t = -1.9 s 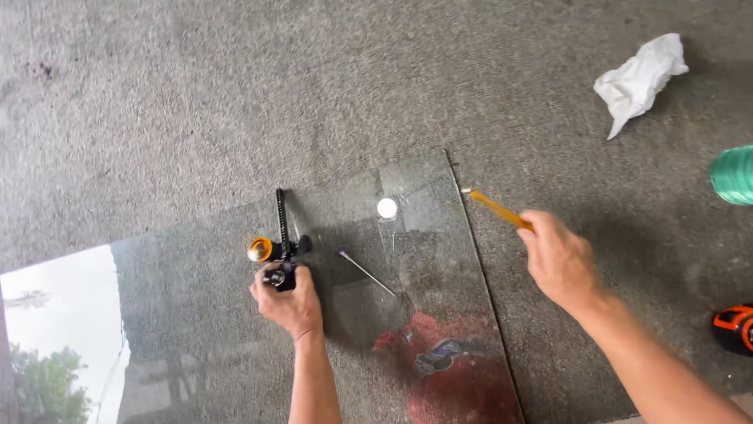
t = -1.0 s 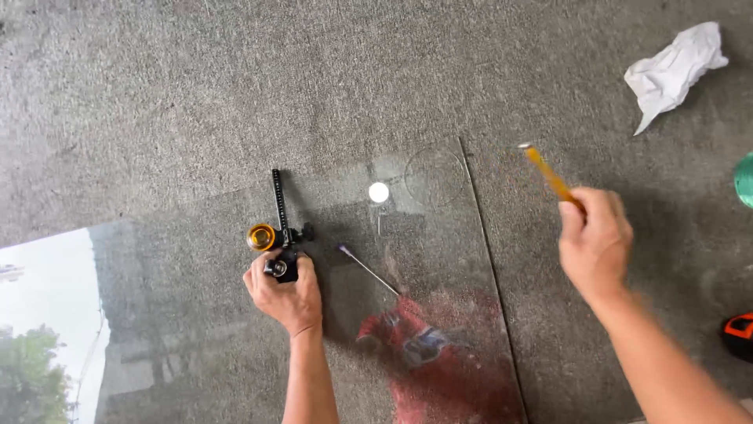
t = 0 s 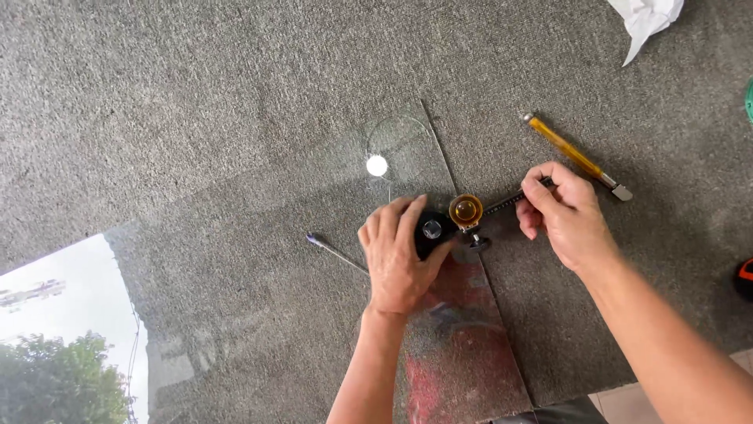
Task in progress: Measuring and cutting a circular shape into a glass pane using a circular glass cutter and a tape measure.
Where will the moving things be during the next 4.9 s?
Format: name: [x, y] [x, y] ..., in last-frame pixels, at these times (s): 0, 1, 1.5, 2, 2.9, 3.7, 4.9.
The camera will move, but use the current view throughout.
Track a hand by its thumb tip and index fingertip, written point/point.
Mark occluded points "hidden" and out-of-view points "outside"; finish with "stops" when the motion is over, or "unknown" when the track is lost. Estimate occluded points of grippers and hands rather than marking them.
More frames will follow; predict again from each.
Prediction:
black circular glass cutter with amber cup: [461, 224] hidden hidden hidden [415, 203] [419, 200] [441, 223]

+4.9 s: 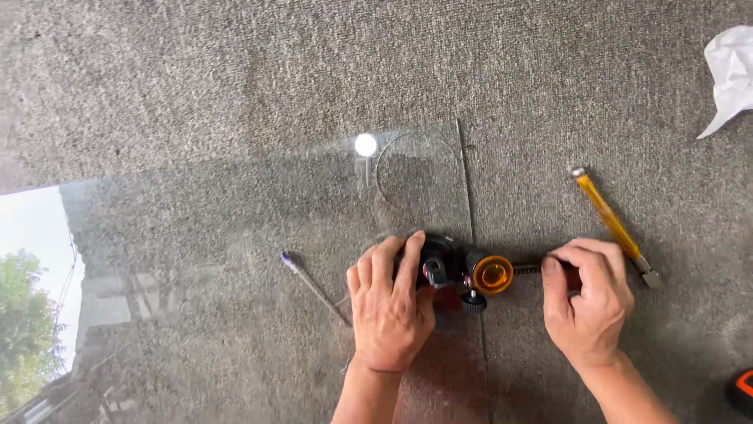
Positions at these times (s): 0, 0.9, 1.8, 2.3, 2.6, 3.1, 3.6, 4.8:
black circular glass cutter with amber cup: [473, 271] [431, 267] [458, 268] stops
thin swab stick with purple tip: [315, 289] [315, 289] [315, 289] [397, 346] [501, 322] [476, 313] [402, 297] [481, 217]
left hand: [431, 284]/[420, 234] [434, 286]/[416, 237] [212, 311]/[156, 305] stops
right hand: [553, 257]/[557, 255] [419, 269]/[447, 274] [357, 341]/[360, 320] [427, 367]/[421, 358] [524, 344]/[523, 344] [507, 334]/[499, 346] [416, 331]/[411, 329] [545, 232]/[537, 264]

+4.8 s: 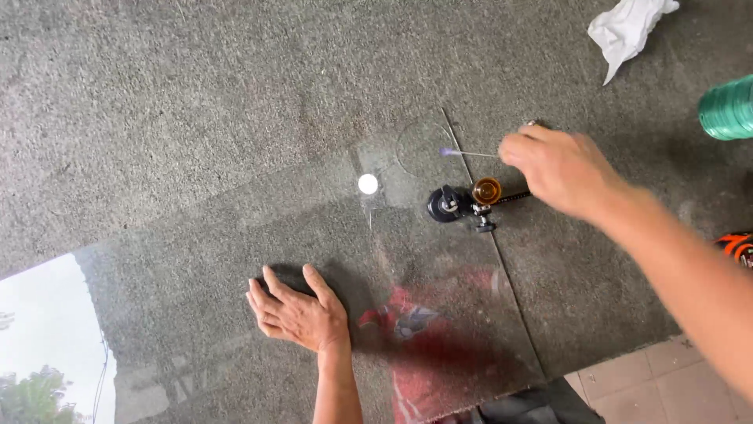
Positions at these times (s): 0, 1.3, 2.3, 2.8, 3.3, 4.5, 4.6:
black circular glass cutter with amber cup: [471, 203] [471, 203] [454, 180] [463, 180] [476, 218] [424, 208] [408, 204]
thin swab stick with purple tip: [478, 154] [340, 271] stops
left hand: [307, 267]/[265, 270] [309, 263]/[266, 266] [308, 262]/[263, 266] [309, 260]/[263, 265] [311, 261]/[266, 265] [328, 262]/[272, 252] [326, 263]/[271, 253]
right hand: [520, 152]/[522, 175] [481, 248]/[477, 250] [427, 118]/[442, 129] [458, 119]/[471, 95] [514, 248]/[546, 267] [412, 252]/[382, 215] [400, 243]/[375, 202]

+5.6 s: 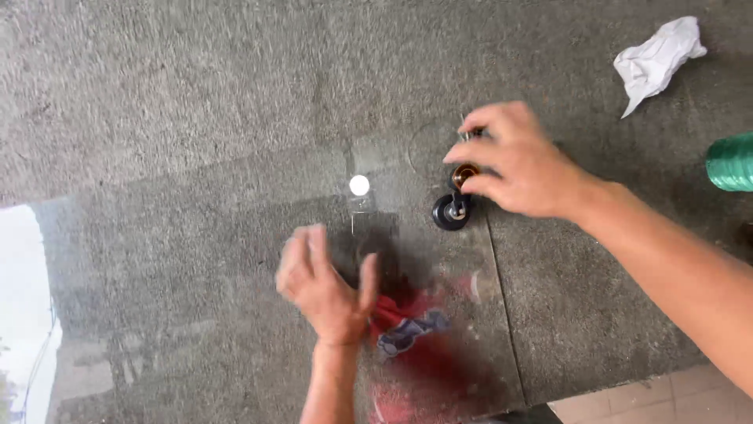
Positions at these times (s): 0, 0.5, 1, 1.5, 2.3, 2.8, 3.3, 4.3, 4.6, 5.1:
black circular glass cutter with amber cup: [459, 194] [462, 200] [423, 224] [392, 244] [394, 243] [395, 241] [534, 306] [494, 292] [490, 274] [490, 275]
yellow-handled glass cutter: [579, 182] [579, 182] [579, 186] [485, 229] [580, 209] [608, 209] stops
left hand: [373, 257]/[316, 227] [462, 230]/[443, 210] [437, 242]/[423, 234] [402, 254]/[388, 254] [406, 251]/[389, 244] [411, 252]/[389, 246] [553, 324]/[541, 303] [483, 308]/[468, 268] [477, 293]/[456, 253] [470, 293]/[452, 254]
right hand: [466, 186]/[452, 160] [438, 221]/[456, 213] [579, 212]/[607, 201] [509, 242]/[509, 234] [599, 232]/[604, 225] [625, 225]/[634, 222] [582, 251]/[552, 239] [558, 261]/[561, 256] [557, 255]/[556, 251] [562, 253]/[556, 259]

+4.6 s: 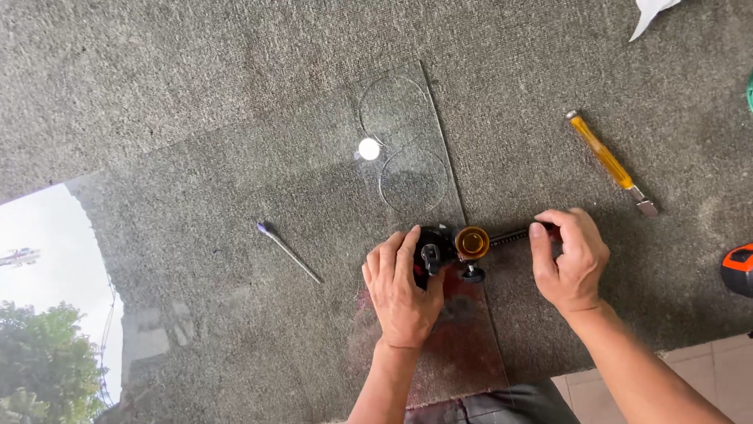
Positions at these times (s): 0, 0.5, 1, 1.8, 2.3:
black circular glass cutter with amber cup: [459, 249] [460, 249] [462, 251] [469, 250] [444, 233]
left hand: [446, 269]/[416, 228] [437, 270]/[414, 229] [438, 266]/[413, 226] [432, 261]/[423, 228] [432, 259]/[423, 228]
right hand: [537, 222]/[538, 217] [544, 220]/[540, 225] [545, 220]/[537, 224] [549, 218]/[547, 212] [443, 139]/[440, 138]

